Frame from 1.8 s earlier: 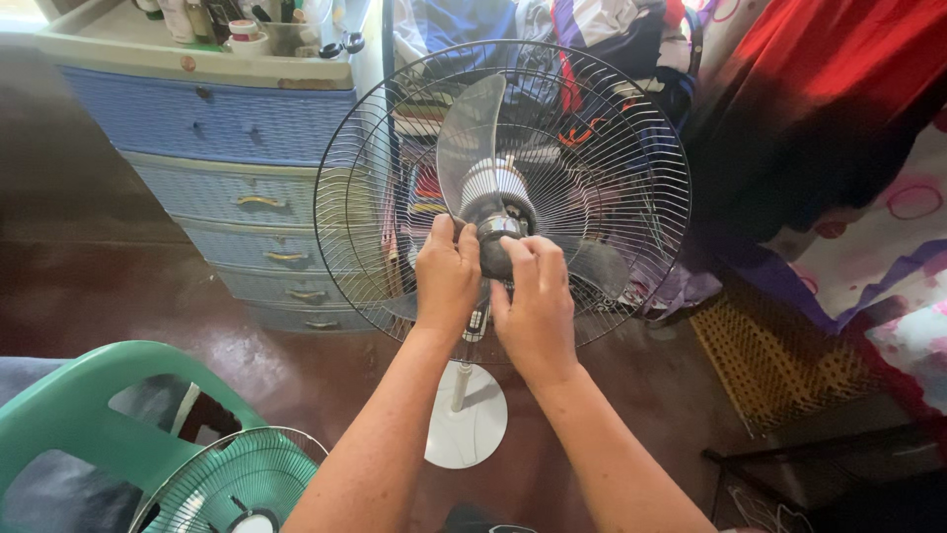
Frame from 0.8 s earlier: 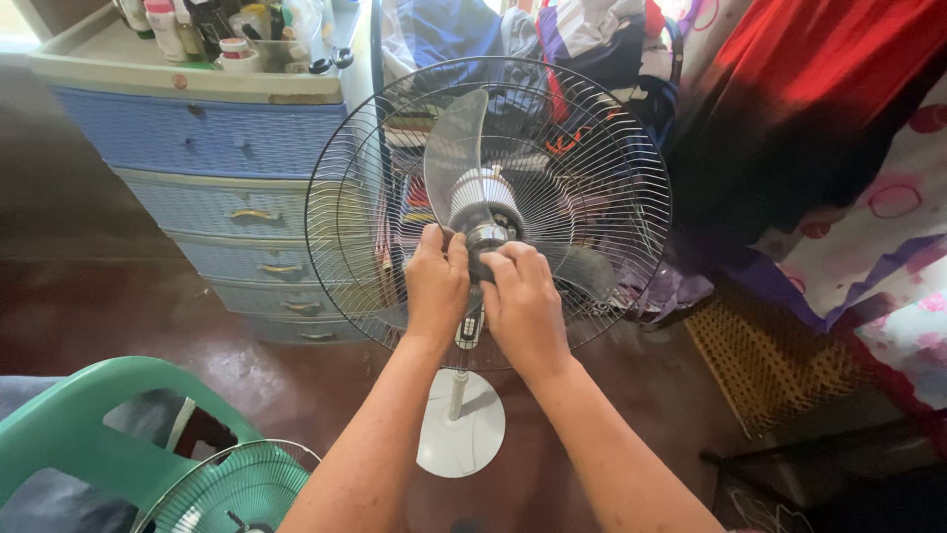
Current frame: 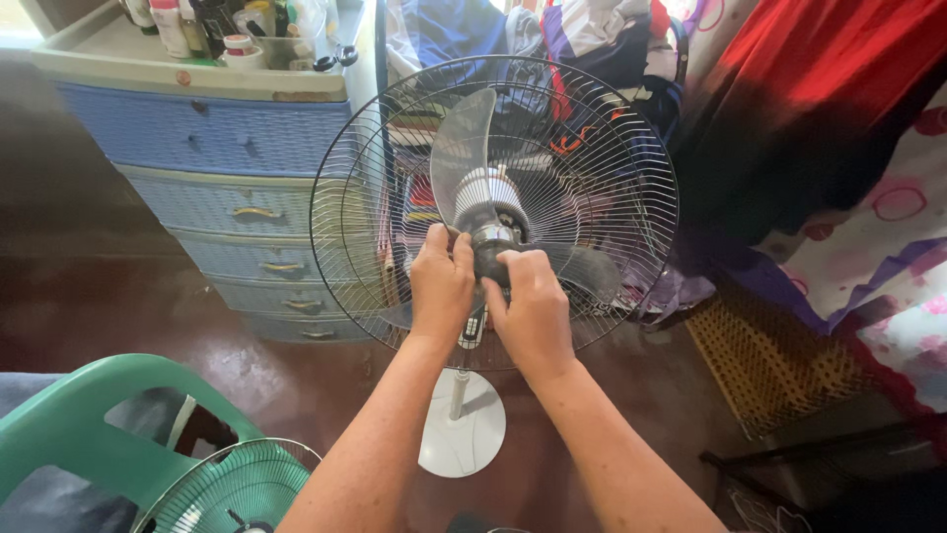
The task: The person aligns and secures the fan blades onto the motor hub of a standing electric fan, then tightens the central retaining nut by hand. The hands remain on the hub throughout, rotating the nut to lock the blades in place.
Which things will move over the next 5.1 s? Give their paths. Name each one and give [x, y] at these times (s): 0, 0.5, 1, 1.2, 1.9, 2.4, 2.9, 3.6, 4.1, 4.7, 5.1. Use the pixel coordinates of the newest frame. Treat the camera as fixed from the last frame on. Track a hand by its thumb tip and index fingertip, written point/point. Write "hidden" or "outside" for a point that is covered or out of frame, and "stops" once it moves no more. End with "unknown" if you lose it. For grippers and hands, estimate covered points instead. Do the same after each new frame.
left hand: [463, 234]/[458, 239] [464, 235]/[459, 240] [464, 236]/[459, 243] [464, 237]/[459, 242] [462, 236]/[459, 242] [464, 235]/[461, 238] [454, 256]/[464, 251] [504, 237]/[502, 220] [488, 243]/[490, 227] [484, 246]/[485, 227] [482, 247]/[482, 230]

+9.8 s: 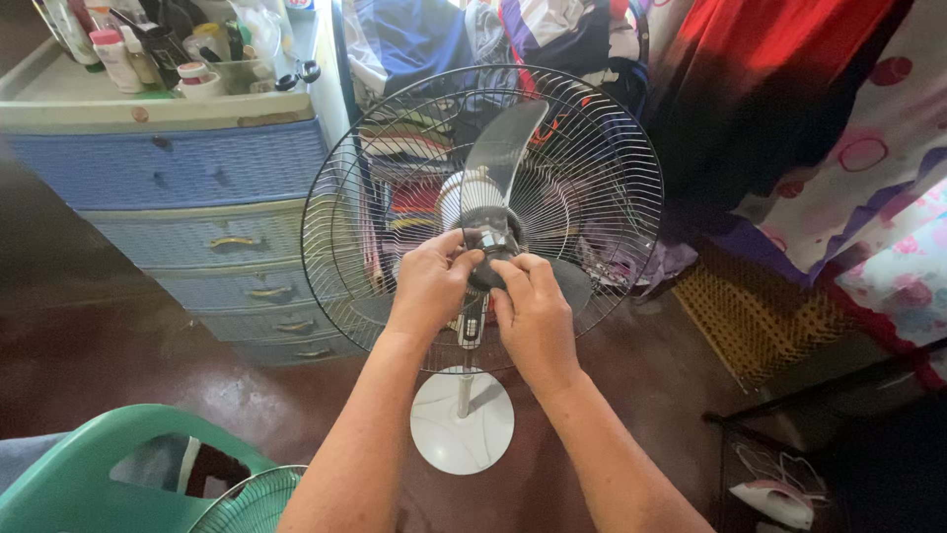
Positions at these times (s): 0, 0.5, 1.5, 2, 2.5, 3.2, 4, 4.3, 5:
right hand: [495, 291]/[497, 262] [500, 296]/[500, 266] [497, 296]/[502, 264] [495, 297]/[504, 261] [495, 296]/[497, 265] [497, 298]/[496, 266] [489, 296]/[493, 266] [488, 290]/[507, 267] [490, 291]/[517, 263]

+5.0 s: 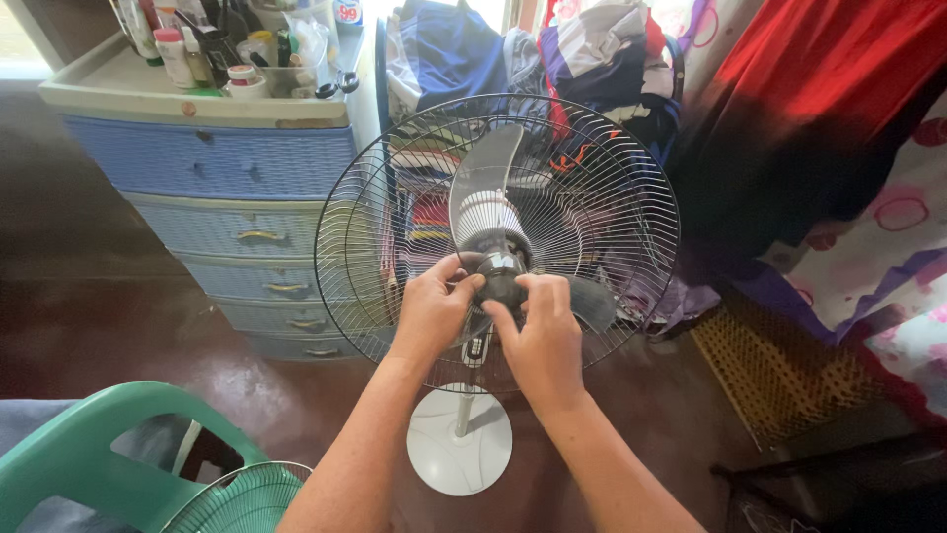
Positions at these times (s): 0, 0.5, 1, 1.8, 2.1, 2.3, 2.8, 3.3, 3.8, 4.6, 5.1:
left hand: [480, 279]/[481, 260] [477, 276]/[477, 255] [476, 278]/[476, 256] [476, 280]/[473, 258] [473, 282]/[470, 261] [473, 282]/[472, 263] [475, 287]/[469, 283] [485, 271]/[481, 254] stops
right hand: [490, 307]/[520, 282] [490, 306]/[503, 281] [491, 314]/[509, 280] [488, 312]/[516, 287] [490, 305]/[501, 283] [489, 305]/[502, 280] [494, 308]/[504, 278] [496, 311]/[511, 279] [490, 306]/[501, 279] [503, 305]/[522, 274] [491, 308]/[501, 284]

